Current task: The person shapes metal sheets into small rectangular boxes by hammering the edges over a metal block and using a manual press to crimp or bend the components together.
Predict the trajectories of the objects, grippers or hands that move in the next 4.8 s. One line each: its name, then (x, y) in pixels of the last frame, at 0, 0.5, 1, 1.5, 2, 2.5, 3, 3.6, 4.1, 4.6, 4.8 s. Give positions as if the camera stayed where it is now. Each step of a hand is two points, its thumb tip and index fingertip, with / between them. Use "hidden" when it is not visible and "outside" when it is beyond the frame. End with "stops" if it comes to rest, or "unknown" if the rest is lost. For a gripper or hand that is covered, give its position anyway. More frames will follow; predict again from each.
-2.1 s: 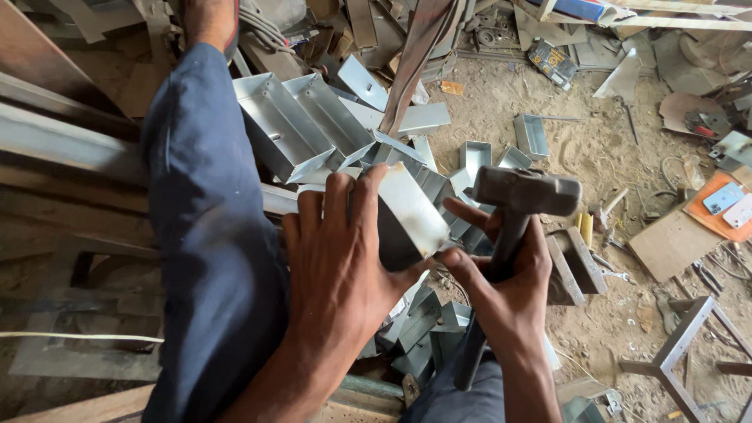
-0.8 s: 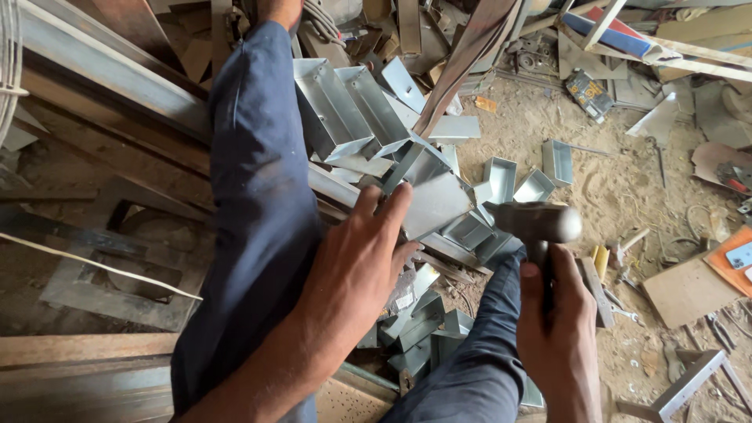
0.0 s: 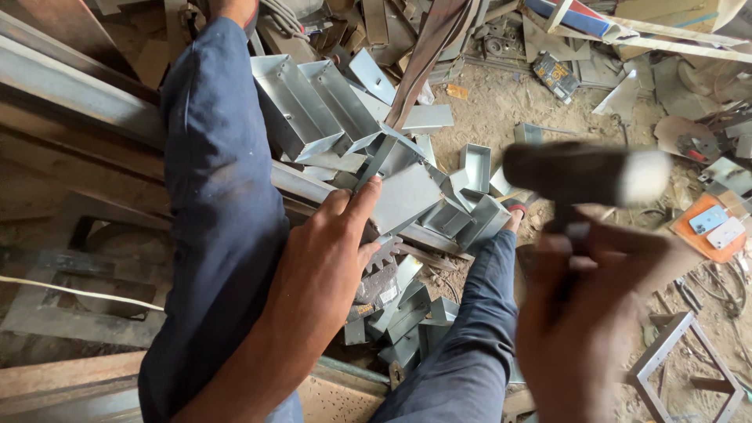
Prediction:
galvanized sheet metal box: (391, 206) (393, 202) (392, 196) (397, 194) (399, 191) (399, 195) (399, 188) (400, 198) (405, 205) stops
steel hammer with dark handle: (576, 200) (511, 203) (531, 246) (531, 281) (446, 261) (471, 251) (489, 264) (514, 253) (510, 210) (487, 186) (530, 177)
left hand: (379, 244)/(374, 179) (377, 245)/(372, 177) (383, 235)/(372, 167) (388, 229)/(375, 169) (388, 227)/(376, 167) (391, 239)/(377, 167) (420, 230)/(413, 181) (401, 243)/(359, 156) (401, 240)/(366, 196) (399, 244)/(367, 205) (397, 243)/(367, 205)
right hand: (538, 247)/(612, 219) (492, 245)/(540, 221) (498, 248)/(545, 224) (509, 255)/(495, 283) (417, 232)/(415, 261) (440, 225)/(444, 254) (462, 234)/(457, 263) (489, 234)/(495, 238) (496, 227)/(534, 207) (477, 210)/(521, 202) (481, 204)/(525, 196)

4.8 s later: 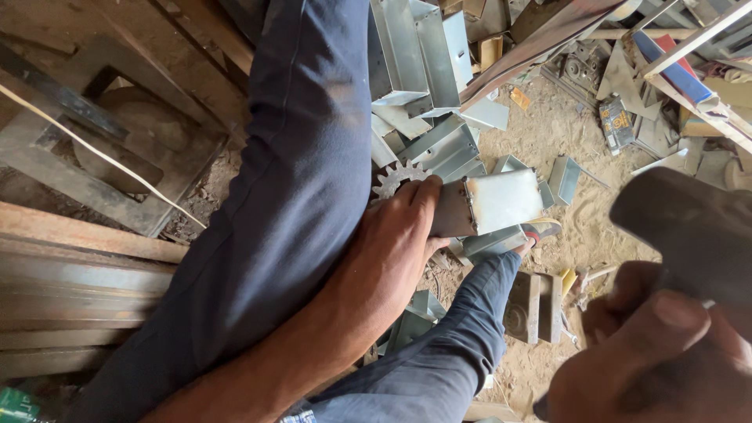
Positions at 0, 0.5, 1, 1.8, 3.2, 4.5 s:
galvanized sheet metal box: (476, 206) (474, 203) (473, 212) (457, 215) (477, 207) (444, 215)
steel hammer with dark handle: (687, 247) (678, 236) (651, 226) (522, 202) (657, 253) (532, 197)
left hand: (448, 243)/(433, 186) (443, 243)/(429, 190) (444, 248)/(428, 190) (448, 252)/(434, 191) (449, 240)/(439, 174) (424, 230)/(437, 197)
right hand: (599, 250)/(660, 265) (600, 265)/(680, 265) (602, 252)/(673, 256) (526, 232)/(585, 167) (620, 264)/(645, 268) (533, 216)/(574, 172)

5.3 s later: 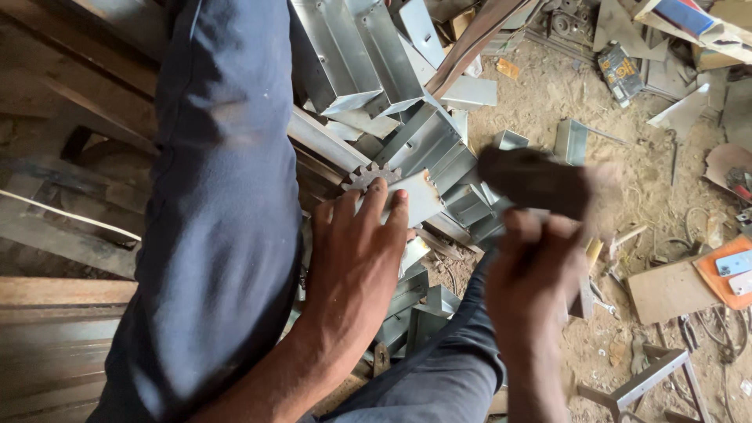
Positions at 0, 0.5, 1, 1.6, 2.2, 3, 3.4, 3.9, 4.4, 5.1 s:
galvanized sheet metal box: (402, 204) (401, 206) (398, 214) (406, 210) (395, 198) (387, 198) (380, 205) (382, 197) (386, 188) (449, 211)
steel hammer with dark handle: (535, 194) (514, 184) (485, 283) (447, 301) (469, 270) (588, 241) (688, 243) (663, 252) (612, 285) (596, 314)
left hand: (406, 232)/(395, 192) (398, 232)/(393, 191) (392, 246)/(384, 183) (412, 301)/(341, 211) (367, 246)/(314, 233) (364, 245)/(327, 220) (355, 245)/(325, 224) (354, 243)/(330, 227) (360, 242)/(329, 233) (493, 251)/(397, 161)
right hand: (507, 210)/(555, 172) (507, 203)/(555, 160) (503, 271)/(522, 248) (467, 293)/(460, 290) (475, 275)/(509, 247) (557, 265)/(660, 265) (607, 268)/(723, 290) (600, 286)/(727, 294) (593, 302)/(712, 311) (586, 313)/(682, 318)

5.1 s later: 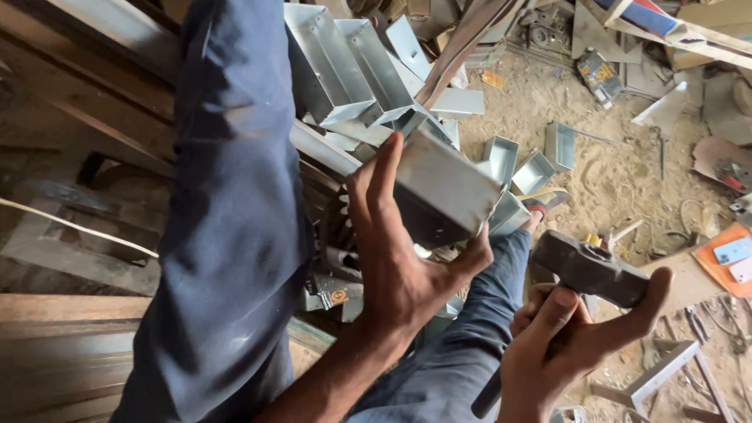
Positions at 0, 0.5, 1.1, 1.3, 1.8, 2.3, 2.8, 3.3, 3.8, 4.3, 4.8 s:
galvanized sheet metal box: (435, 194) (423, 180) (418, 187) (421, 188) (415, 187) (420, 188) (407, 184) (382, 191) (404, 214) (408, 211) (417, 210)
steel hammer with dark handle: (578, 284) (596, 243) outside (508, 214) (746, 207) (592, 178) (454, 188) (574, 270) (570, 252) (582, 212) (444, 312)
left hand: (477, 229)/(383, 150) (445, 220)/(375, 152) (431, 223)/(374, 158) (433, 222)/(374, 158) (430, 223)/(369, 156) (435, 226)/(377, 159) (436, 226)/(375, 160) (398, 226)/(418, 178) (437, 260)/(437, 204) (427, 258)/(438, 201) (416, 239)/(443, 155)
right hand: (568, 283)/(657, 283) (586, 256)/(715, 232) (665, 261)/(674, 266) (521, 237)/(564, 202) (654, 260)/outside (566, 202)/(657, 125) (488, 217)/(533, 154) (563, 271)/(659, 266) (560, 254)/(649, 231) (577, 215)/(637, 186) (461, 285)/(462, 278)

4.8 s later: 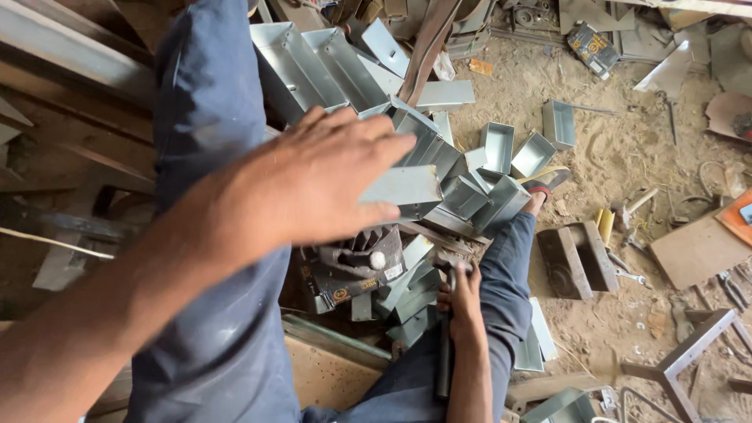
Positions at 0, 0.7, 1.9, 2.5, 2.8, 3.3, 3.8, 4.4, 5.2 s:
galvanized sheet metal box: (388, 192) (386, 189) (388, 189) (388, 190) (372, 169) (368, 181) (381, 184) (361, 179) (371, 178)
steel hammer with dark handle: (450, 294) (448, 288) (443, 293) (443, 293) (443, 293) (449, 287) (510, 204) (456, 276) (437, 301)
left hand: (389, 217)/(404, 136) (374, 223)/(381, 151) (369, 213)/(382, 153) (369, 214)/(382, 149) (372, 198)/(373, 129) (358, 190)/(364, 156) (365, 197)/(344, 161) (346, 154)/(366, 139) (344, 211)/(343, 159)
right hand: (462, 265)/(464, 259) (455, 262)/(463, 260) (450, 263)/(464, 261) (449, 263)/(466, 262) (450, 263)/(465, 262) (456, 266)/(476, 254) (493, 216)/(560, 181) (466, 270)/(483, 248) (446, 279)/(452, 273)

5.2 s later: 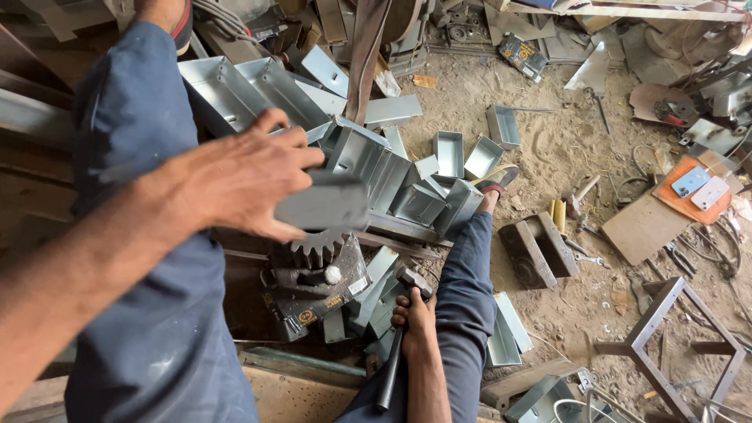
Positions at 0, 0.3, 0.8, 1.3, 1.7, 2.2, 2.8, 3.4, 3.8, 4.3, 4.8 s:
galvanized sheet metal box: (311, 202) (315, 222) (326, 230) (323, 180) (326, 198) (336, 221) (333, 217) (332, 216) (337, 214) (324, 190) (316, 198)
steel hammer with dark handle: (408, 311) (407, 309) (405, 285) (406, 292) (407, 265) (420, 231) (395, 185) (391, 140) (381, 168) (432, 232) (390, 194)
left hand: (288, 238)/(282, 188) (324, 232)/(305, 211) (354, 212)/(336, 164) (339, 208)/(307, 143) (329, 214)/(316, 161) (319, 242)/(326, 182) (309, 241)/(304, 208) (314, 244)/(303, 207) (314, 241)/(311, 182) (334, 215)/(331, 212) (346, 231)/(253, 188)
right hand: (413, 288)/(419, 282) (413, 290)/(418, 283) (403, 280)/(430, 252) (407, 285)/(434, 260) (406, 266)/(438, 229) (424, 243)/(447, 197) (401, 201)/(412, 147) (396, 159)/(395, 98) (386, 177)/(386, 119) (432, 224)/(441, 198) (353, 198)/(398, 158)

